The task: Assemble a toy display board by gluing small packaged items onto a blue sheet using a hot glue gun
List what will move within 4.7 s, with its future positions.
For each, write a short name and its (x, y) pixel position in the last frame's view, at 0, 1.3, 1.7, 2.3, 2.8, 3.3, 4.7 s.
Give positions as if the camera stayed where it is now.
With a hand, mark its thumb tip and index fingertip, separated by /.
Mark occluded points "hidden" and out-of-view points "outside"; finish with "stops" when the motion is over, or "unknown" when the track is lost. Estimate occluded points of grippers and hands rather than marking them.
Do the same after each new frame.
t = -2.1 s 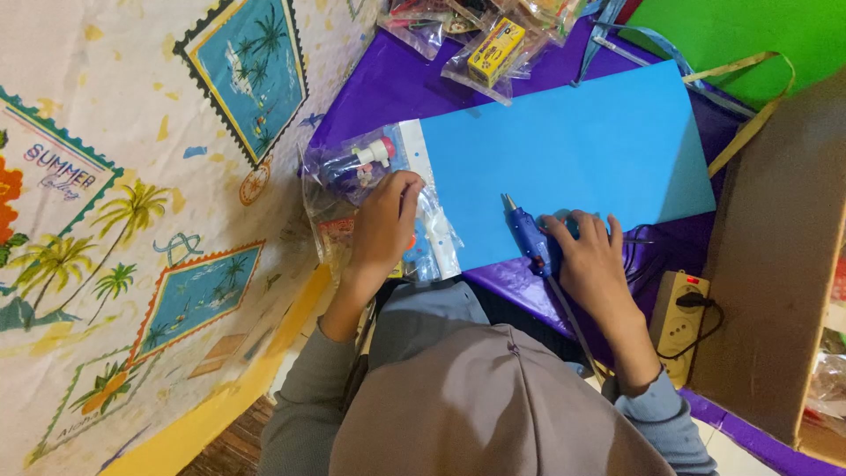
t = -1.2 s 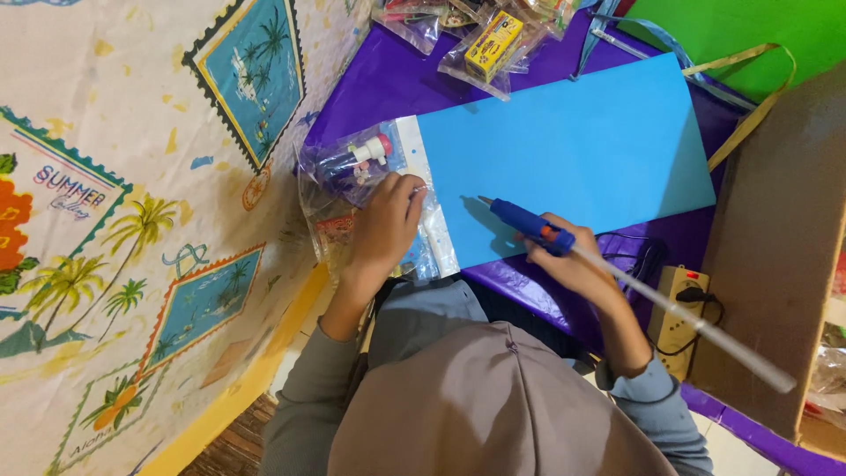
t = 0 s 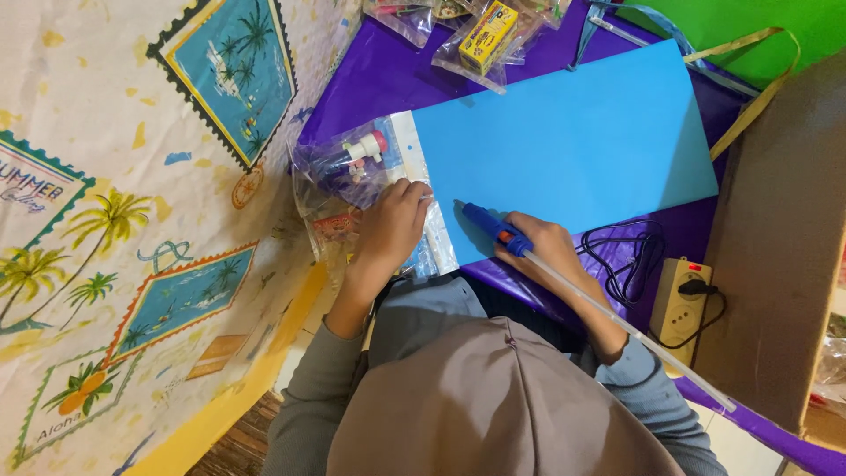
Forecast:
blue hot glue gun: (496, 229) (492, 228) (494, 230) (494, 233) (494, 236) (493, 237) (502, 257)
left hand: (428, 201)/(426, 194) (432, 212)/(432, 213) (434, 212)/(432, 215) (435, 211)/(432, 215) (434, 207)/(433, 212) (434, 208)/(431, 212) (418, 194)/(419, 184)
right hand: (491, 250)/(505, 231) (491, 251)/(501, 228) (494, 251)/(503, 232) (494, 251)/(509, 238) (495, 256)/(508, 243) (499, 251)/(510, 242) (514, 281)/(505, 252)

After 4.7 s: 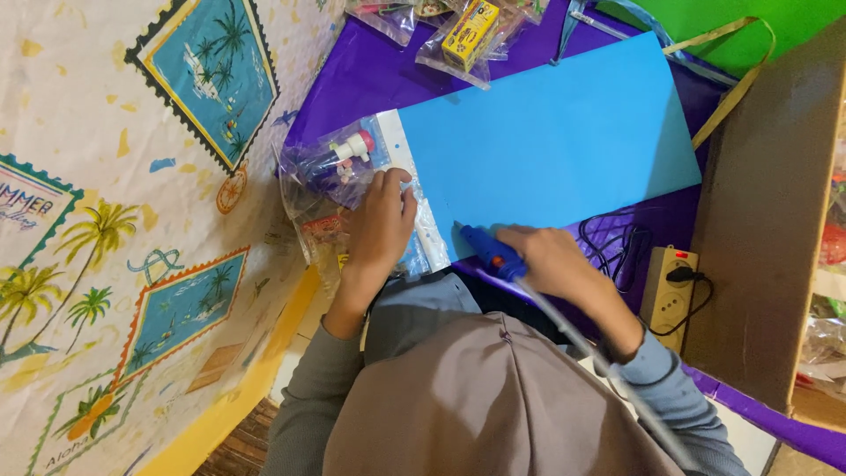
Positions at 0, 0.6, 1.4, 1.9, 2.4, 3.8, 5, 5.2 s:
blue hot glue gun: (493, 251) (517, 223) (518, 226) (518, 227) (516, 226) (522, 230) stops
clear toy packet with yellow box: (360, 245) (371, 246) (379, 244) stops
left hand: (407, 191)/(407, 181) (434, 202)/(441, 195) (444, 203)/(448, 197) (440, 207)/(446, 201) (451, 209)/(448, 196) (449, 226)/(452, 211) (459, 259)/(453, 221) (460, 245)/(453, 221)
right hand: (506, 274)/(496, 245) (506, 240)/(517, 243) (506, 247)/(518, 245) (505, 245)/(513, 246) (503, 244)/(514, 246) (509, 243)/(519, 250) (507, 248)/(518, 254) (510, 252)/(522, 252)

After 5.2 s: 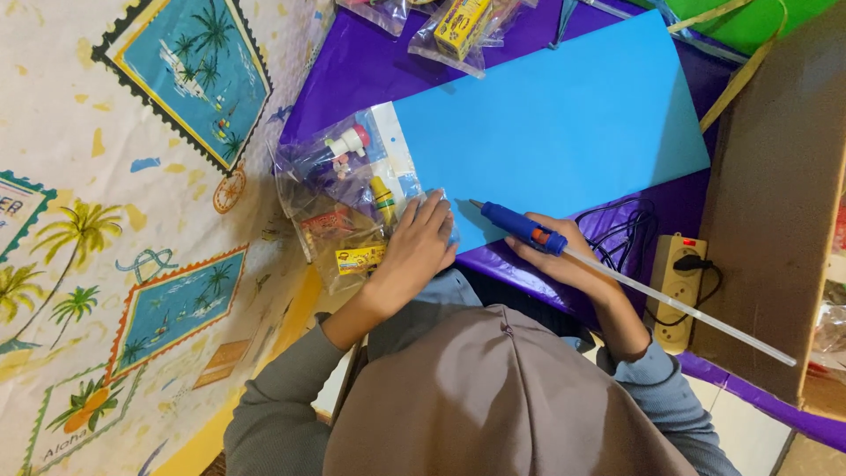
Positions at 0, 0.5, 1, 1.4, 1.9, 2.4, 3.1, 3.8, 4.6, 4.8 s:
blue hot glue gun: (524, 227) (533, 237) (502, 240) (492, 238) (496, 237) (491, 234) stops
left hand: (457, 242)/(449, 218) (453, 216)/(448, 219) (450, 198)/(441, 219) (452, 197)/(439, 222) (453, 192)/(433, 223) (449, 187)/(432, 220) (448, 183)/(433, 216) stops
right hand: (507, 248)/(519, 247) (519, 256)/(529, 254) (498, 264)/(503, 252) (493, 260)/(499, 246) (493, 260)/(503, 249) (490, 257)/(500, 245) (491, 252)/(500, 244) (495, 248)/(501, 246) stops

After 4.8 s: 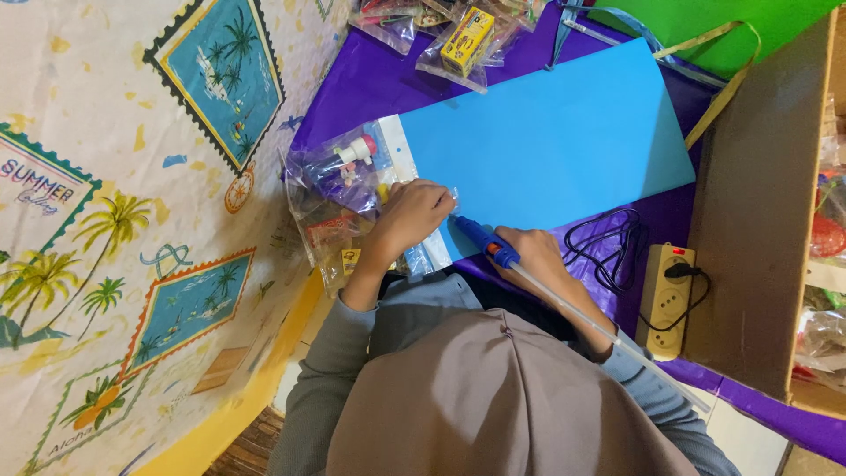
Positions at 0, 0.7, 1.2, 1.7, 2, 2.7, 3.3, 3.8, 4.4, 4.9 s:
blue hot glue gun: (486, 241) (489, 242) (490, 246) (488, 249) (481, 256) (526, 235) (520, 239) (521, 238) (525, 238) (528, 245)
left hand: (453, 188)/(439, 219) (457, 193)/(439, 219) (456, 191)/(439, 220) (455, 193)/(436, 222) (455, 194)/(435, 223) (458, 233)/(456, 223) (458, 244)/(458, 222) (457, 239)/(452, 216) (457, 250)/(447, 227) (453, 239)/(450, 242)
right hand: (495, 253)/(503, 252) (500, 258)/(505, 255) (500, 260)/(506, 256) (502, 267)/(510, 262) (502, 277)/(502, 260) (517, 257)/(526, 254) (513, 256)/(523, 256) (512, 256)/(523, 253) (515, 258)/(524, 255) (516, 262)/(525, 259)

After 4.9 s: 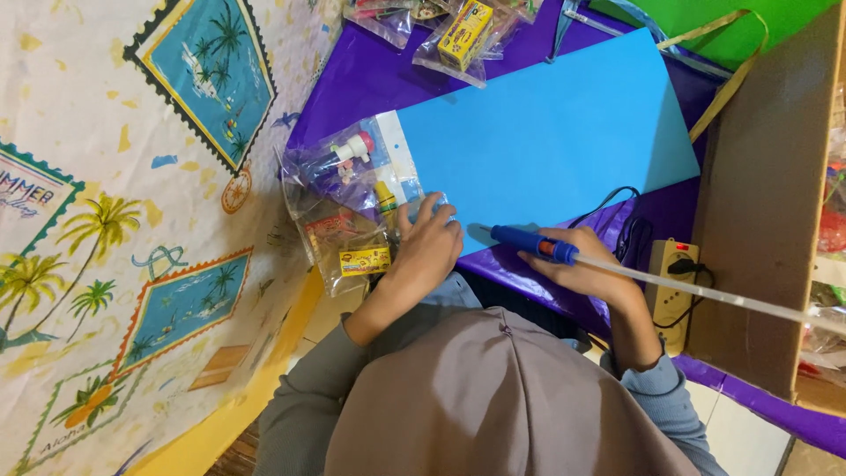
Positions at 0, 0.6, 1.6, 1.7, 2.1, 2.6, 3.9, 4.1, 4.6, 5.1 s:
blue hot glue gun: (534, 243) (503, 256) (496, 257) (496, 257) (496, 258) (499, 261) (498, 267) (515, 259) stops
left hand: (458, 238)/(455, 241) (458, 224)/(450, 229) (460, 223)/(451, 230) (460, 223)/(452, 229) (459, 223)/(451, 228) (459, 222)/(451, 231) (460, 228)/(452, 232) (458, 242)/(454, 243) (442, 248)/(450, 231) (453, 250)/(463, 235)
right hand: (523, 260)/(531, 257) (512, 274)/(510, 257) (515, 276)/(517, 265) (516, 277)/(518, 266) (514, 277)/(519, 267) (515, 280)/(522, 269) (524, 291)/(520, 273) (522, 284)/(525, 271) (518, 271)/(524, 263) (515, 269)/(522, 262)

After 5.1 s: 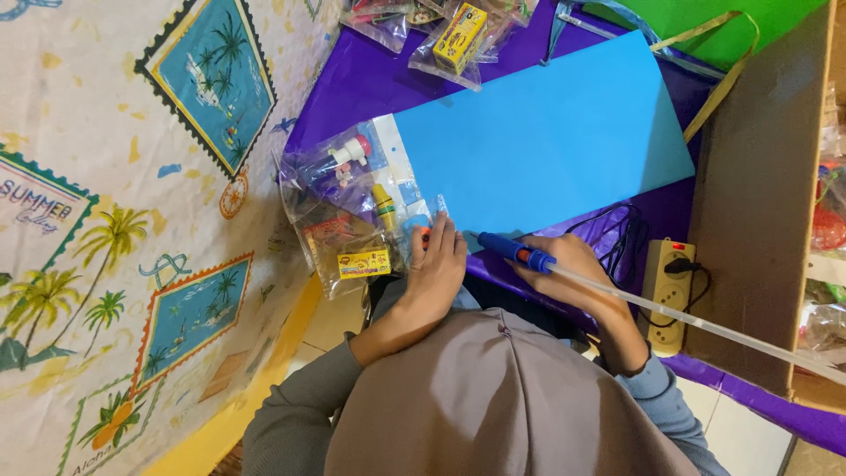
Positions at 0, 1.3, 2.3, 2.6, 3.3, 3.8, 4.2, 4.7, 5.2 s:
blue hot glue gun: (517, 251) (510, 266) (497, 263) stops
right hand: (513, 267)/(519, 260) (515, 287)/(521, 278) (510, 280)/(519, 277) (507, 280)/(518, 276) (508, 285)/(509, 269) (504, 282)/(510, 265) (500, 279)/(512, 267) (500, 279)/(514, 270) (501, 281)/(516, 275)

